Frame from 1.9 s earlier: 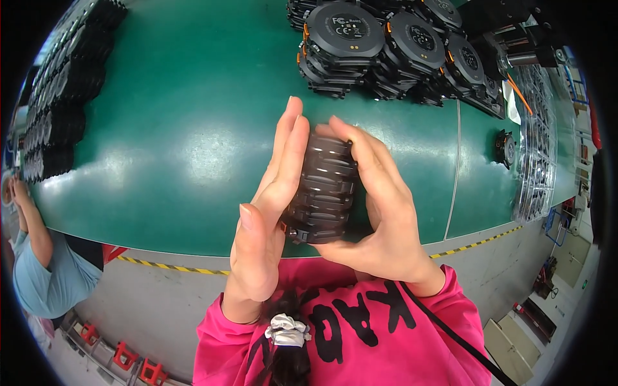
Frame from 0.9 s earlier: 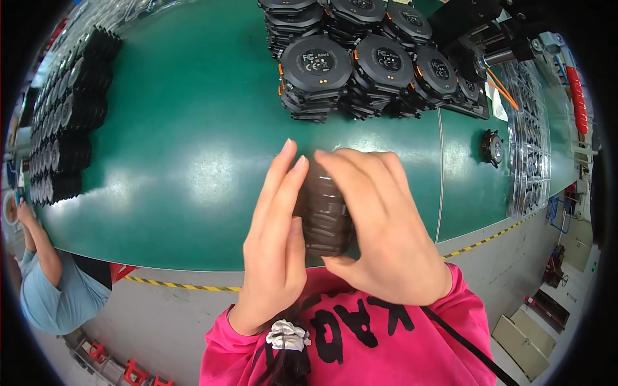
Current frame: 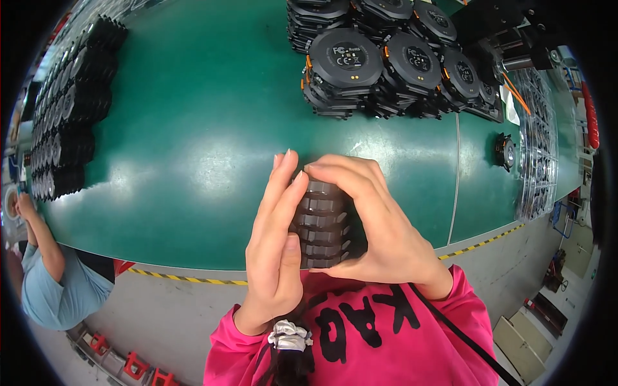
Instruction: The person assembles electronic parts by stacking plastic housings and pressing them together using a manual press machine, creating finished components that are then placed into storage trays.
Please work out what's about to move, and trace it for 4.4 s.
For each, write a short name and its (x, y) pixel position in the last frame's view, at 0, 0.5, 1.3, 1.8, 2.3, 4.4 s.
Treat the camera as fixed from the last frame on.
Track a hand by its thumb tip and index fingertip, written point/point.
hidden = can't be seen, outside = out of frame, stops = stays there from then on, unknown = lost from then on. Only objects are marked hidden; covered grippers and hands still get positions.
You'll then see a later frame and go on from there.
left hand: (291, 230)/(299, 169) (276, 235)/(284, 168) (283, 238)/(261, 168) (284, 235)/(257, 165) (282, 235)/(259, 168) (302, 228)/(268, 158)

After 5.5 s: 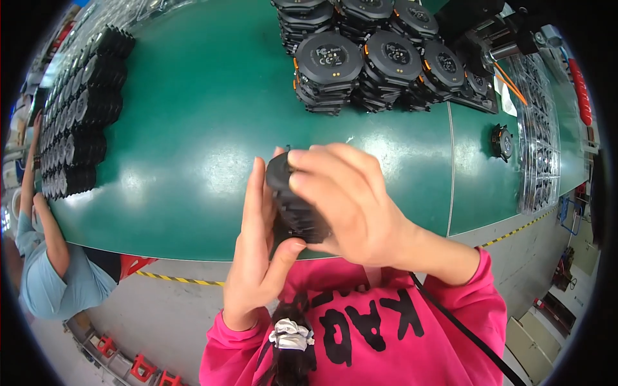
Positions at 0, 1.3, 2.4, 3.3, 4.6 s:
stack of black watch housings: (297, 198) (313, 234) (237, 27) stops
black watch housing: (444, 64) (444, 64) (445, 66) (521, 176) (501, 153)
left hand: (301, 235)/(257, 160) (322, 225)/(297, 170) (238, 116)/(197, 70) (490, 225)/(492, 105) (480, 210)/(484, 110)
right hand: (299, 225)/(295, 179) (340, 248)/(329, 239) (429, 97)/(445, 64) (466, 236)/(537, 166) unknown

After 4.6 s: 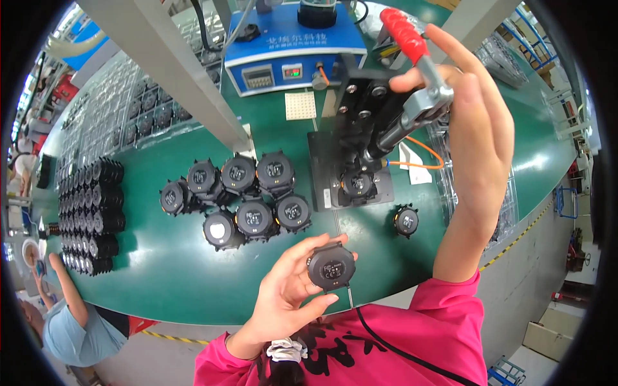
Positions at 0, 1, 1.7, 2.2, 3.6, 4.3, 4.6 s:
red-handled press lever: (405, 36) (429, 184) (450, 193) (400, 39) stops
black watch housing: (331, 267) (320, 273) (317, 291) (315, 302) (316, 297) (310, 277) (317, 266)
left hand: (334, 299)/(327, 233) (326, 305)/(312, 236) unknown
right hand: (458, 71)/(426, 36) (422, 231)/(419, 207) (453, 249)/(437, 221) (391, 282)/(387, 284) (429, 247)/(460, 192) (381, 190)/(378, 172) (378, 203)/(363, 174)

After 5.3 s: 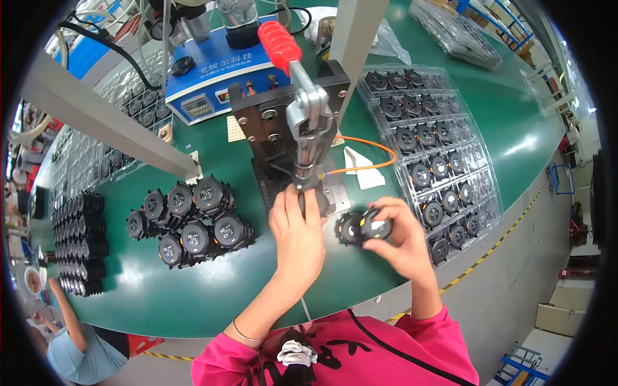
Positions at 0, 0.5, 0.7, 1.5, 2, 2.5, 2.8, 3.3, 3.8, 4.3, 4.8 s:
red-handled press lever: (280, 45) (280, 45) (280, 45) (280, 45) (280, 45) (280, 45) (280, 45) (280, 45) (280, 45) (344, 203) (347, 201)
black watch housing: (376, 225) (357, 228) (355, 218) (387, 227) (387, 227) (387, 227) (387, 227) (387, 227) (387, 227) hidden hidden
black watch housing: (228, 231) (228, 231) (228, 231) (228, 231) (235, 231) (246, 296) (252, 319) (266, 322) (282, 301) (294, 257) (290, 234)
left hand: (316, 221)/(308, 184) (295, 221)/(295, 197) (212, 88)/(201, 60) (311, 317)/(317, 316) outside (237, 344)/(209, 317) (285, 342)/(244, 286) (295, 337)/(256, 288) (306, 323)/(273, 270) (313, 277)/(300, 244) (303, 247)/(291, 211)
right hand: (367, 244)/(377, 218) (362, 243)/(355, 217) (360, 245)/(347, 218) (303, 262)/(295, 246) (250, 249)/(241, 215) (258, 313)/(272, 277) (266, 330)/(276, 307) (284, 321)/(291, 310) (305, 299)/(318, 260) (326, 228)/(349, 191) (352, 192)/(344, 181)

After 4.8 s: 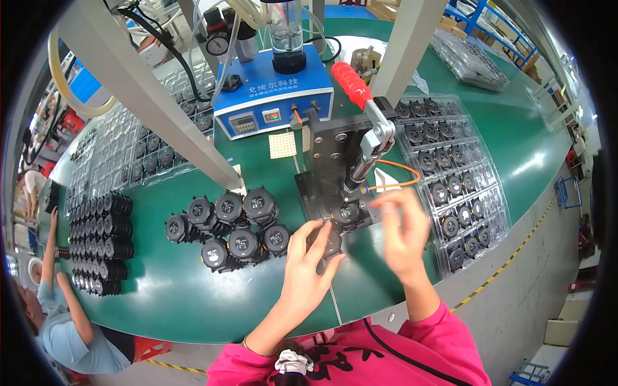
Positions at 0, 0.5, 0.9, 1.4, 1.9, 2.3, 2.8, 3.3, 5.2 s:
black watch housing: (347, 211) (423, 232) (412, 236) (415, 235) stops
black watch housing: (328, 243) (338, 226) (346, 212) (346, 212) (346, 212) (346, 212) (346, 212) (346, 212) (352, 217)
black watch housing: (276, 239) (276, 239) (276, 239) (276, 239) (288, 244) (311, 297) (324, 304) (333, 303) (325, 221)
left hand: (339, 257)/(330, 223) (356, 228)/(350, 193) (382, 78)/(331, 51) (396, 267)/(412, 264) (279, 295)/(276, 279) (302, 315)/(295, 266) (311, 321)/(304, 273) (318, 319)/(312, 274) (331, 238)/(319, 202)
right hand: (387, 205)/(381, 196) (417, 239)/(421, 208) (407, 246)/(416, 217) (397, 239)/(406, 215) (293, 262)/(303, 215) (309, 323)/(329, 275) (317, 332)/(346, 282) (322, 330)/(354, 280) (356, 228)/(358, 224)

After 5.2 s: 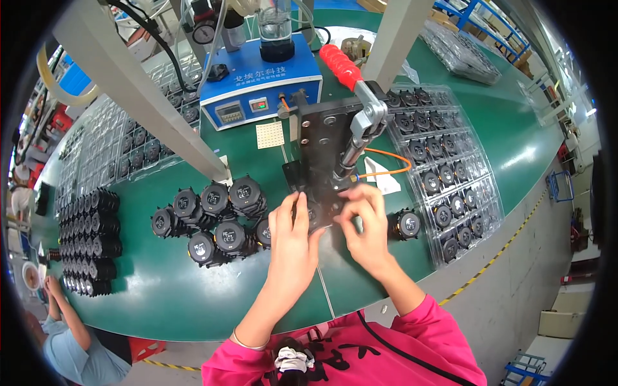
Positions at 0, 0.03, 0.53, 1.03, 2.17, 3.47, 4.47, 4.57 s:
red-handled press lever: (341, 67) (341, 67) (341, 67) (396, 185) (386, 189) (386, 189) (386, 189) (381, 196)
black watch housing: (338, 207) (350, 211) (402, 222) hidden (377, 237) (377, 237) hidden hidden
black watch housing: (310, 213) (316, 210) (333, 201) stops
black watch housing: (267, 233) (267, 233) (267, 233) (267, 233) (311, 297) (314, 302) (314, 287) (314, 278)
left hand: (317, 230)/(303, 193) (319, 228)/(306, 191) (296, 131)/(290, 124) (404, 213)/(415, 213) (314, 328)/(282, 270) (313, 325)/(291, 270) (312, 309)/(291, 256) (319, 302)/(294, 250)
right hand: (342, 219)/(344, 215) (346, 219)/(349, 221) (399, 227)/(404, 208) (397, 224)/(395, 201) (309, 330)/(322, 275) (303, 330)/(337, 291) (374, 270)/(415, 195) (372, 254)/(426, 180)

